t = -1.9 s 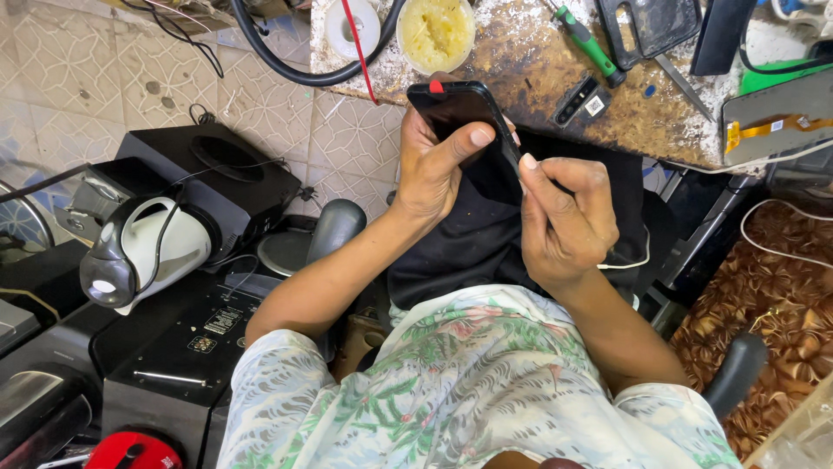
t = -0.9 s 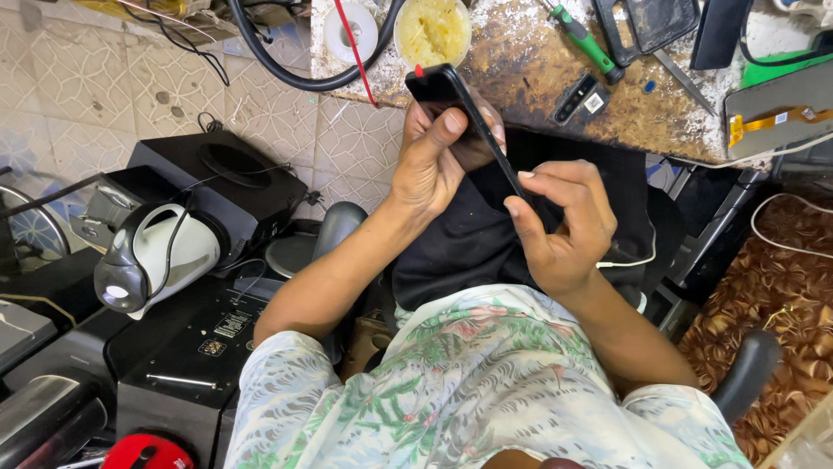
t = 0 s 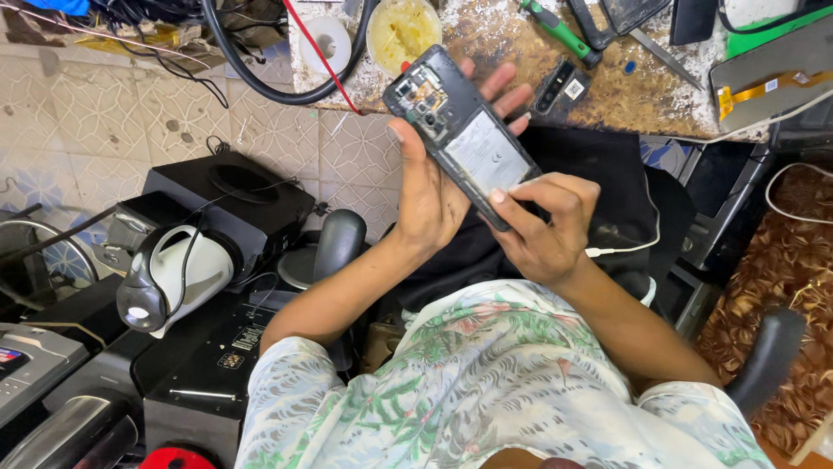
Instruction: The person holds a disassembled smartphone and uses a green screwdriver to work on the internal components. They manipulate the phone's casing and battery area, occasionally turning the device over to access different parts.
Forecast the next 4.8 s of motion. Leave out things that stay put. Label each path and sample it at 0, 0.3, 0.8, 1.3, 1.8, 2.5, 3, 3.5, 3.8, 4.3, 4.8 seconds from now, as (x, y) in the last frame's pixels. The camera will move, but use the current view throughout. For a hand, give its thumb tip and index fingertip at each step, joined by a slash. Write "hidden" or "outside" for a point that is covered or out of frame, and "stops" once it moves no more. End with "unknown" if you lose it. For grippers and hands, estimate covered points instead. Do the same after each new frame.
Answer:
disassembled black smartphone: (463, 137) (447, 127) (444, 139) (455, 163) (467, 174) (482, 177) (505, 185) (458, 145) (454, 143) (443, 140) (448, 124)
left hand: (405, 123)/(473, 64) (410, 100)/(476, 55) (401, 116)/(483, 103) (419, 126)/(494, 156) (444, 140)/(501, 181) (461, 151)/(486, 154) (506, 160)/(513, 172) (437, 115)/(477, 132) (432, 115)/(470, 132) (409, 106)/(460, 139) (407, 101)/(473, 103)
right hand: (487, 209)/(498, 194) (507, 229)/(522, 181) (519, 211)/(512, 207) (523, 237)/(517, 207) (511, 214)/(522, 186) (511, 187)/(515, 173) (555, 161)/(548, 155) (500, 186)/(505, 189) (504, 180)/(501, 187) (494, 208)/(496, 206) (505, 191)/(513, 203)

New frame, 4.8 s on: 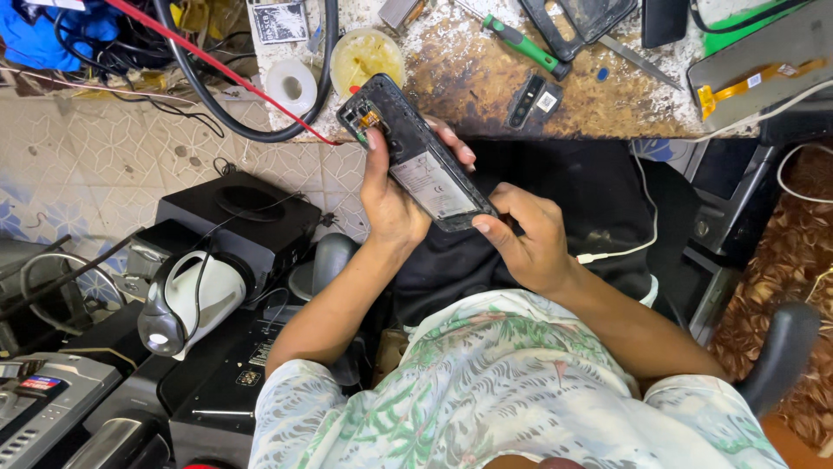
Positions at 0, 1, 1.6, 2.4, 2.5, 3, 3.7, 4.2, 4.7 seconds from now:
disassembled black smartphone: (415, 154) (416, 132) (428, 138) (477, 182) (478, 182) (473, 183) (470, 190) stops
black cover plate with QR sticker: (534, 102) (533, 109) (539, 106) (488, 141) (486, 141) (494, 142) (516, 133) (514, 136) (501, 144)
left hand: (371, 136)/(438, 131) (351, 130)/(430, 81) (350, 127)/(457, 98) (432, 132)/(509, 128) (434, 132)/(510, 130) (429, 135)/(513, 136) (461, 157)/(508, 166) (468, 161)/(499, 176) (468, 158)/(487, 164)
right hand: (477, 216)/(489, 224) (509, 136)/(542, 75) (519, 130)/(550, 77) (460, 175)/(470, 104) (456, 180)/(468, 108) (465, 175)/(480, 104) (485, 165)/(514, 93) (482, 169)/(511, 95) (473, 178)/(497, 106)

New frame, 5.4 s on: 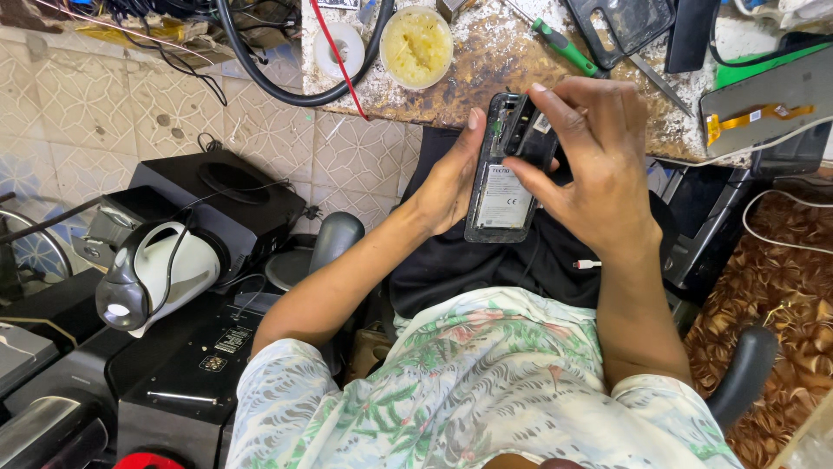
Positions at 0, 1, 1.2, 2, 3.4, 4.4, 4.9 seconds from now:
disassembled black smartphone: (509, 169) (513, 170) (512, 171) (507, 168) (521, 187) (507, 169) (502, 165)
black cover plate with QR sticker: (534, 130) (532, 131) (532, 131) (525, 126) (535, 151) (516, 130) (510, 126)
green and black screwdriver: (565, 47) (565, 47) (565, 47) (565, 47) (565, 47) (568, 48) (617, 100)
left hand: (474, 115)/(543, 127) (490, 121)/(532, 111) (487, 121)/(533, 115) (478, 113)/(536, 112) (521, 153)/(540, 168) (515, 145)/(535, 140) (511, 140)/(527, 136)
right hand: (499, 156)/(535, 89) (497, 158)/(518, 94) (498, 159)/(519, 95) (506, 144)/(517, 90) (531, 121)/(524, 111) (560, 57)/(585, 36) (610, 105)/(638, 98)

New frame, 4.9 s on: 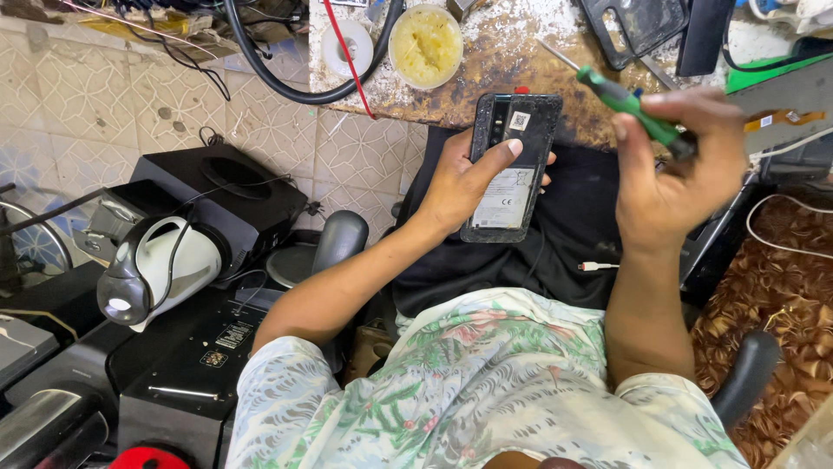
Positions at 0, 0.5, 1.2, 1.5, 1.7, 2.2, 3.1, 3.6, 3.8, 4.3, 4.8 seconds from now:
green and black screwdriver: (629, 107) (579, 183) (576, 179) (577, 174) (574, 176) (576, 178) (583, 185) (581, 178) (587, 179) (683, 67) outside
left hand: (520, 143)/(535, 139) (512, 136)/(518, 137) (512, 139)/(516, 137) (511, 136)/(517, 138) (508, 138)/(514, 143) (511, 146)/(505, 165) (512, 147)/(518, 158) (511, 147)/(518, 160) (513, 147)/(520, 157) (523, 152)/(535, 149) (520, 142)/(541, 142)
right hand: (622, 112)/(651, 105) (581, 189)/(599, 187) (578, 182)/(596, 180) (581, 171)/(595, 175) (575, 172)/(593, 177) (579, 183)/(603, 185) (586, 190)/(599, 182) (580, 186)/(598, 182) (575, 185)/(600, 180) (668, 69)/(685, 68) outside

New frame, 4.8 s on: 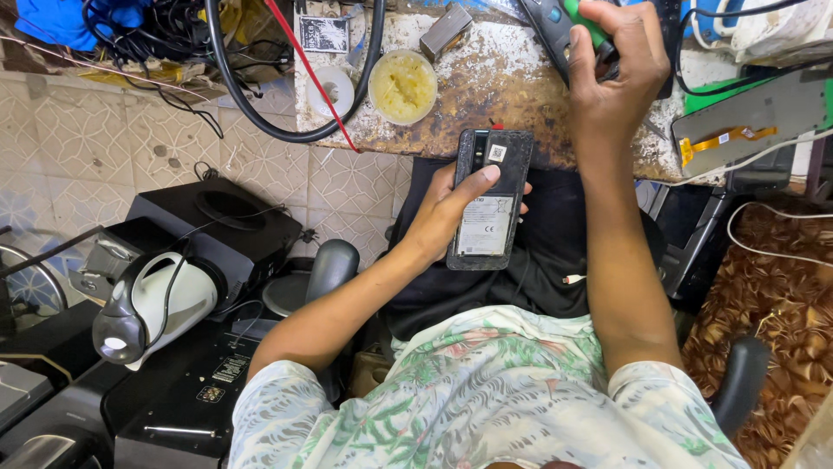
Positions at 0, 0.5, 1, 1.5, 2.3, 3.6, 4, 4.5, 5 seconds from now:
disassembled black smartphone: (489, 199) (489, 199) (484, 194) (485, 194) (483, 202) (477, 213) (487, 203) (487, 195) (488, 196)
black cover plate with QR sticker: (495, 160) (495, 160) (487, 152) (489, 154) (484, 170) (481, 182) (483, 164) (481, 157) (479, 158)
green and black screwdriver: (586, 23) (586, 24) (607, 148) (611, 184) (625, 195) (634, 205) (623, 198) (590, 185) (590, 188)
left hand: (495, 172)/(516, 169) (490, 164)/(518, 167) (439, 141)/(518, 166) (446, 146)/(520, 170) (496, 174)/(503, 183) (490, 173)/(480, 180) (485, 165)/(485, 144) (456, 146)/(489, 141) (448, 144)/(495, 124)
right hand: (584, 24)/(581, 9) (582, 20)/(581, 5) (633, 147)/(640, 144) (635, 187)/(643, 183) (657, 199)/(658, 197) (669, 210)/(672, 203) (656, 202)/(660, 197) (616, 184)/(623, 183) (615, 189)/(623, 184)

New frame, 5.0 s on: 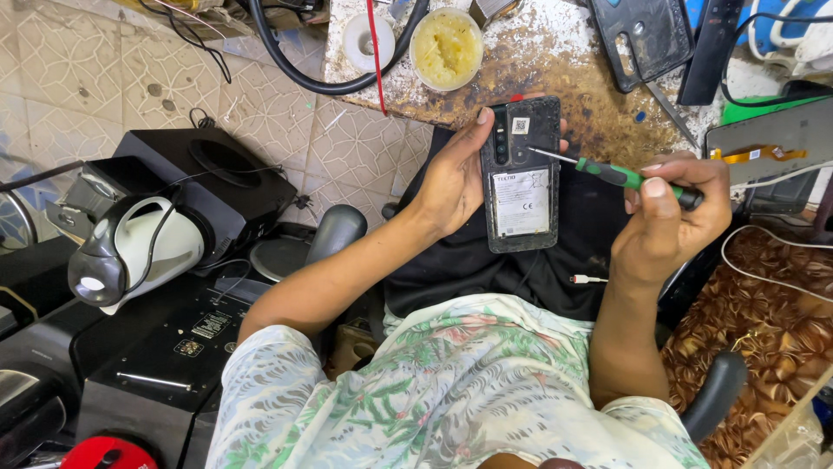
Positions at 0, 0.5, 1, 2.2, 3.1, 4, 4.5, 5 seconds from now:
disassembled black smartphone: (522, 175) (521, 170) (511, 165) (506, 156) (505, 155) (506, 156) (512, 160) (514, 160)
black cover plate with QR sticker: (519, 133) (515, 126) (505, 120) (505, 112) (503, 110) (506, 114) (514, 118) (517, 120)
green and black screwdriver: (627, 180) (593, 189) (566, 190) (572, 203) (567, 198) (575, 192) (580, 182) (582, 182)
left hand: (491, 113)/(541, 99) (483, 106)/(544, 105) (456, 110)/(548, 110) (458, 107)/(539, 99) (456, 104)/(537, 101) (460, 106)/(542, 104) (465, 107)/(551, 110) (468, 110)/(554, 114)
right hand: (655, 184)/(662, 180) (620, 189)/(626, 186) (595, 189)/(595, 190) (595, 212)/(599, 207) (589, 204)/(591, 200) (606, 187)/(607, 188) (610, 167)/(605, 172) (615, 167)/(606, 173)

